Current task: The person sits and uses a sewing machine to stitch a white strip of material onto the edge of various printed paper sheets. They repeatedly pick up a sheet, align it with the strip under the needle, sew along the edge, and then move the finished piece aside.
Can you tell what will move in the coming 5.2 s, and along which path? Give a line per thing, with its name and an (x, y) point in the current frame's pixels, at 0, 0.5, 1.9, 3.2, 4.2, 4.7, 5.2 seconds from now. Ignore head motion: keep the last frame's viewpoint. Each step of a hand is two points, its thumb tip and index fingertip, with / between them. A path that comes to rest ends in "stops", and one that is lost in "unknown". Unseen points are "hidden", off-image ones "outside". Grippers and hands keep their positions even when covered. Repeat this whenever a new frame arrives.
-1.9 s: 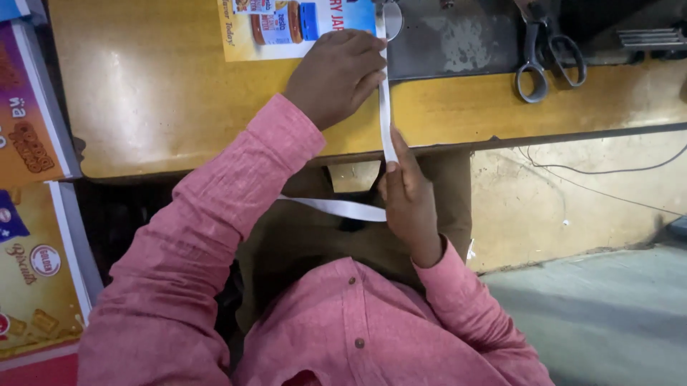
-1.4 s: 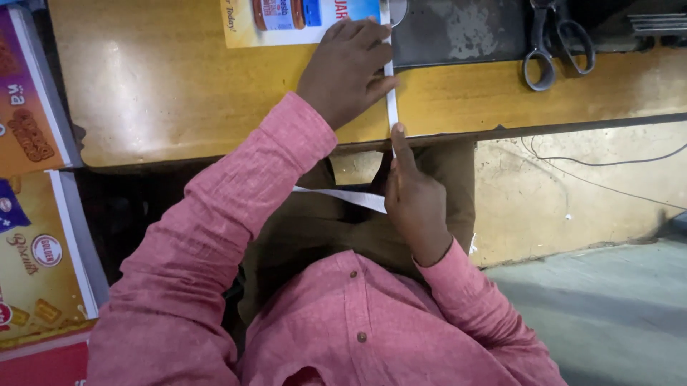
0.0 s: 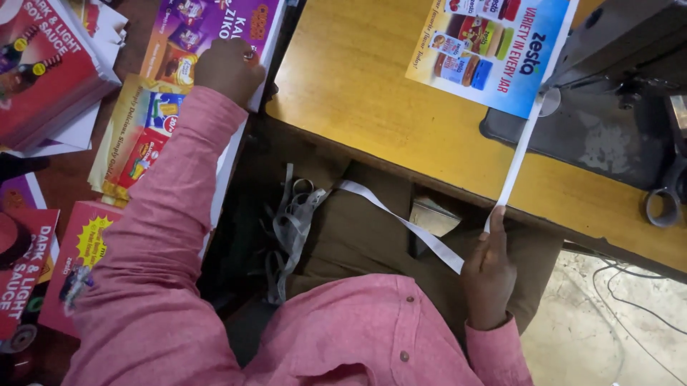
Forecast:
white fabric strip: (503, 198) (502, 200) (506, 229) (504, 210) (521, 170) (520, 184) (510, 195)
blue Zesta jar sheet: (492, 41) (492, 41) (492, 41) (492, 41) (527, 17) (521, 25) (510, 41)
purple and orange Kadogo sheet: (213, 38) (216, 37) (445, 178) (452, 167) (467, 136) (477, 121) (473, 119)
left hand: (255, 66)/(249, 56) (264, 65)/(252, 71) (495, 196)/(503, 183) (509, 186)/(525, 168) (531, 172)/(527, 141) (529, 156)/(535, 136) (517, 186)/(523, 156)
right hand: (487, 239)/(500, 212) (486, 240)/(499, 212) (512, 242)/(517, 213) (489, 244)/(504, 219) (504, 214)/(516, 184) (514, 209)/(521, 186) (499, 242)/(508, 208)

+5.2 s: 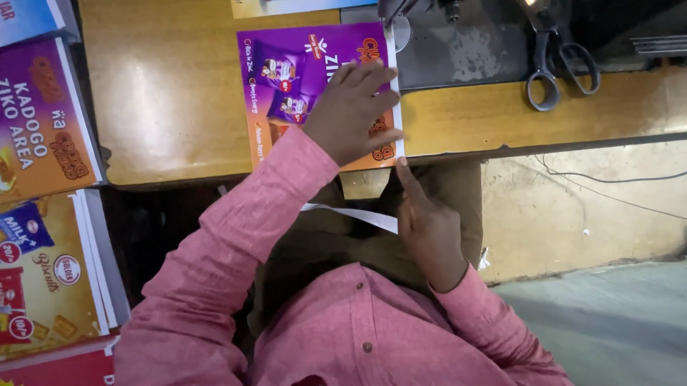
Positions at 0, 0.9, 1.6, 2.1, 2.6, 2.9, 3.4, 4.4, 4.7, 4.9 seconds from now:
white fabric strip: (400, 150) (399, 125) (395, 85) (400, 165) (405, 178) (401, 182) (399, 158) (395, 160) stops
purple and orange Kadogo sheet: (319, 100) (316, 38) (305, 12) (304, 36) stops
yellow Golden Biscuits sheet: (38, 273) (38, 273) (38, 273) (38, 273) (38, 273) (38, 273) (38, 273) (5, 295) (18, 290) outside
left hand: (403, 139)/(396, 106) (380, 108)/(387, 108) (382, 73)/(383, 69) (396, 120)/(395, 104) (399, 105)/(400, 89) (404, 108)/(400, 80) (402, 114)/(398, 85) (108, 251)/(51, 254) (98, 277)/(78, 277) (64, 285)/(53, 268)
right hand: (411, 200)/(402, 166) (406, 138)/(397, 112) (403, 96)/(394, 75) (406, 190)/(404, 156) (407, 198)/(404, 161) (405, 205)/(400, 166) (400, 208)/(403, 173) (399, 210)/(395, 182) stops

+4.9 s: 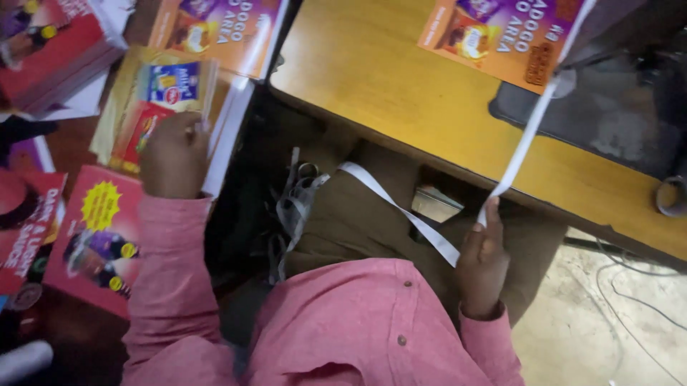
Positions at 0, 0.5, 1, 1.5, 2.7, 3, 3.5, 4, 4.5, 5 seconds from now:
white fabric strip: (502, 186) (501, 209) (502, 223) (504, 211) (507, 196) (516, 180) (520, 173) (516, 183) (529, 154) (539, 129)
purple and orange Kadogo sheet: (505, 27) (505, 27) (505, 27) (505, 27) (510, 43) (516, 29) hidden hidden hidden hidden
yellow Golden Biscuits sheet: (161, 113) (409, 104) (450, 144) (451, 139) (458, 128) (466, 111) (476, 92) (482, 79) (494, 52) (499, 37)
left hand: (197, 136)/(198, 119) (441, 122)/(445, 113) (527, 182)/(515, 168) (510, 172)/(511, 156) (517, 181)/(529, 148) (525, 167)/(538, 132) (530, 145)/(542, 123) (502, 164)/(520, 163) (510, 127)/(532, 129) (528, 99)/(542, 102)
right hand: (481, 229)/(494, 202) (494, 235)/(510, 207) (509, 236)/(510, 208) (498, 237)/(512, 207) (488, 232)/(504, 204) (494, 222)/(514, 193) (507, 207)/(526, 179) (514, 200)/(522, 167) (536, 166)/(536, 141) (543, 140)/(545, 117)

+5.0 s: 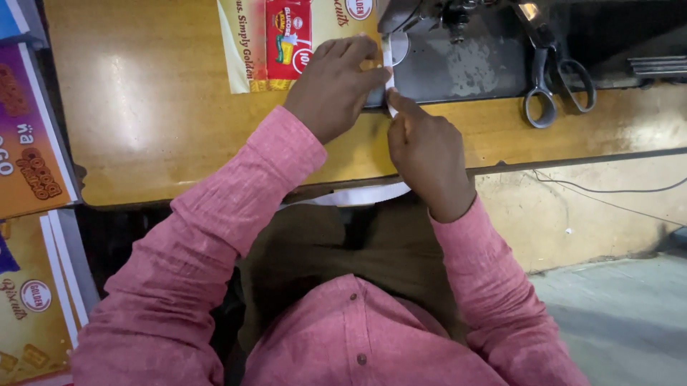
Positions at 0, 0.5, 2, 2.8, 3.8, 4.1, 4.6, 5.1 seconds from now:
white fabric strip: (392, 109) (394, 119) (400, 173) (390, 187) (403, 193) (402, 199) (408, 215) (402, 205)
yellow Golden Biscuits sheet: (303, 30) (299, 22) (306, 48) stops
red soy sauce sheet: outside outside outside outside (312, 159) (317, 163) (320, 164) (323, 169)
left hand: (366, 83)/(381, 80) (383, 100)/(389, 93) (179, 281)/(139, 257) outside (388, 132)/(378, 105) (378, 186)/(368, 144) (380, 184)/(376, 152) (384, 151)/(392, 116)
right hand: (399, 121)/(391, 94) (401, 130)/(392, 104) (397, 219)/(398, 191) (392, 227)/(394, 198) (407, 228)/(409, 191) (405, 224)/(405, 188) (415, 228)/(411, 191) (404, 234)/(407, 199)

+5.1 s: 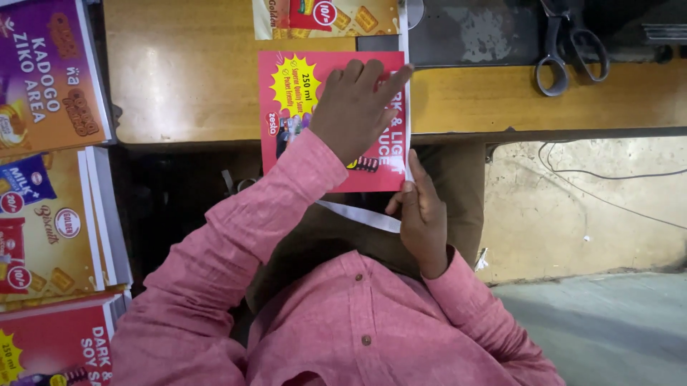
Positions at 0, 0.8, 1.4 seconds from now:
white fabric strip: (408, 161) (406, 147) (407, 115)
yellow Golden Biscuits sheet: (326, 15) (326, 15) outside
red soy sauce sheet: (334, 121) (333, 116) (331, 77)
left hand: (393, 111)/(402, 72) (410, 132)/(403, 101) (407, 94)/(401, 62)
right hand: (408, 186)/(412, 154) (407, 184)/(407, 154) (411, 149)/(412, 119)

